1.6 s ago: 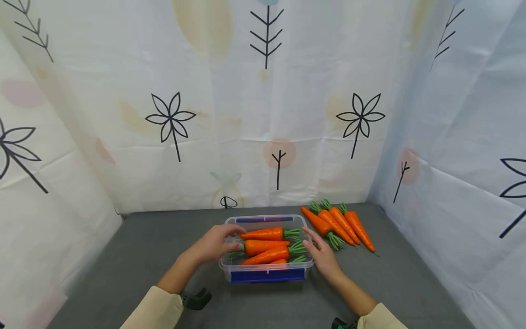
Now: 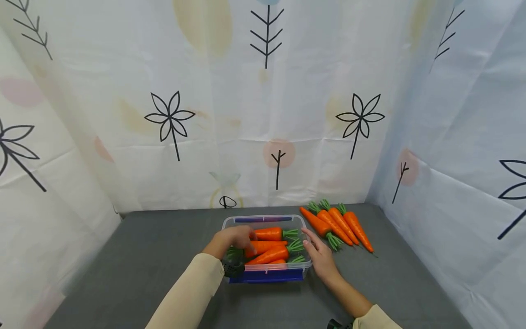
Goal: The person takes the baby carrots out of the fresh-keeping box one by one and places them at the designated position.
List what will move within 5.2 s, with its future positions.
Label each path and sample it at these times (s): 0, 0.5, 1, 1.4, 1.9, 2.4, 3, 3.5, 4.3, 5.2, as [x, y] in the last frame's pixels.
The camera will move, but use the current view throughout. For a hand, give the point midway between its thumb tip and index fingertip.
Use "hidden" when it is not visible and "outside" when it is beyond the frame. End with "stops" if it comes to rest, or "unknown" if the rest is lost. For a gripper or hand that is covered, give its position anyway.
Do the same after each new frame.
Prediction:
orange carrot with green top: [260, 247] [261, 243] [256, 229] [246, 223] [218, 212] [201, 224] [200, 233] stops
left hand: [255, 250] [256, 244] [251, 233] [242, 227] [214, 217] [197, 229] [194, 237] [195, 235] [208, 215] [255, 225]

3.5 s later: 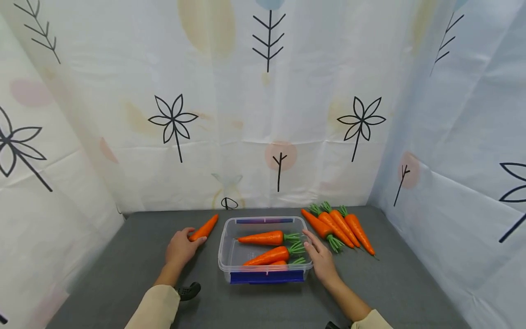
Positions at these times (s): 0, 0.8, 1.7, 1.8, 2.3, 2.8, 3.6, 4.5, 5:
orange carrot with green top: [267, 239] [267, 239] [267, 239] [267, 239] [267, 239] [269, 243] [269, 237] [259, 225] [243, 218]
left hand: [196, 236] [209, 216] [256, 226] [259, 229] [262, 241] [262, 246] [262, 238] [249, 227] [234, 223]

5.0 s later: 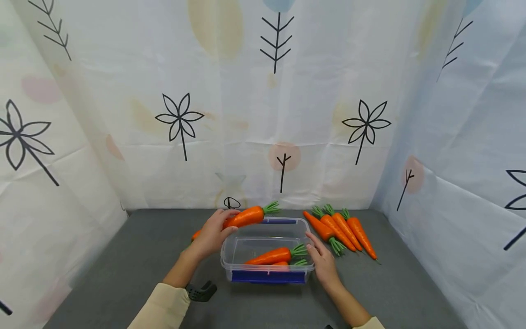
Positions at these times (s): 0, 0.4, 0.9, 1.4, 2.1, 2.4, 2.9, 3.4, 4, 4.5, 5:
orange carrot with green top: [247, 217] [233, 213] [216, 216] [200, 220] [195, 227] stops
left hand: [237, 222] [222, 219] [205, 221] [190, 228] [182, 235] [181, 234] [194, 217] [234, 212] [265, 228] [269, 245] [271, 256]

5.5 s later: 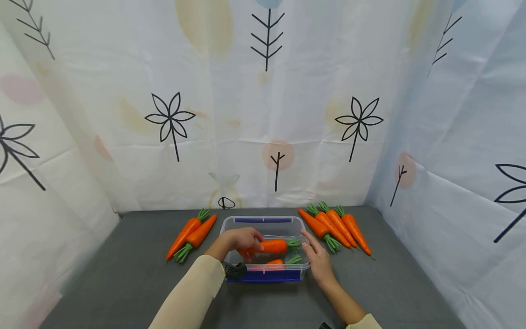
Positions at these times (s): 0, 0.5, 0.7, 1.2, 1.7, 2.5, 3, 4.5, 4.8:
orange carrot with green top: [270, 247] [267, 229] [263, 222] [236, 206] [193, 202] [169, 223] [169, 231] [173, 235] [172, 238]
left hand: [263, 250] [259, 233] [255, 226] [226, 212] [185, 210] [159, 231] [159, 240] [160, 242] [163, 232]

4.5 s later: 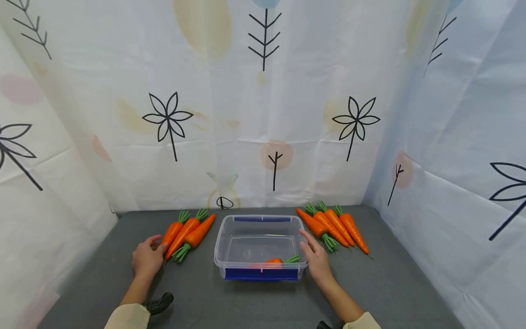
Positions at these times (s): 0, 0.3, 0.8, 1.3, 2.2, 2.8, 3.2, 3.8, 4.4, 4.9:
orange carrot with green top: [268, 263] [268, 263] [268, 263] [268, 263] [268, 263] [268, 263] [268, 261] [263, 249] [253, 228] [230, 221]
left hand: [158, 242] [161, 232] [199, 214] [243, 221] [266, 251] [270, 258] [271, 261] [267, 251] [254, 228] [231, 219]

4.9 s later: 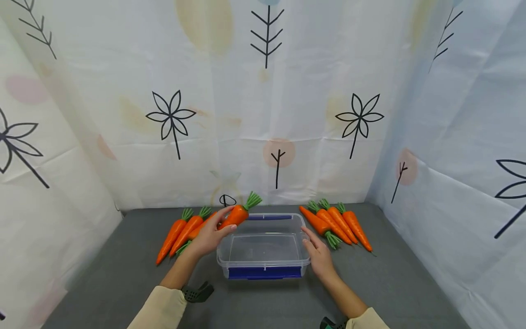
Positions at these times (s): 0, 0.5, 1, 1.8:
orange carrot with green top: [233, 218] [203, 211] [175, 218] [157, 231]
left hand: [234, 217] [201, 208] [172, 215] [153, 229]

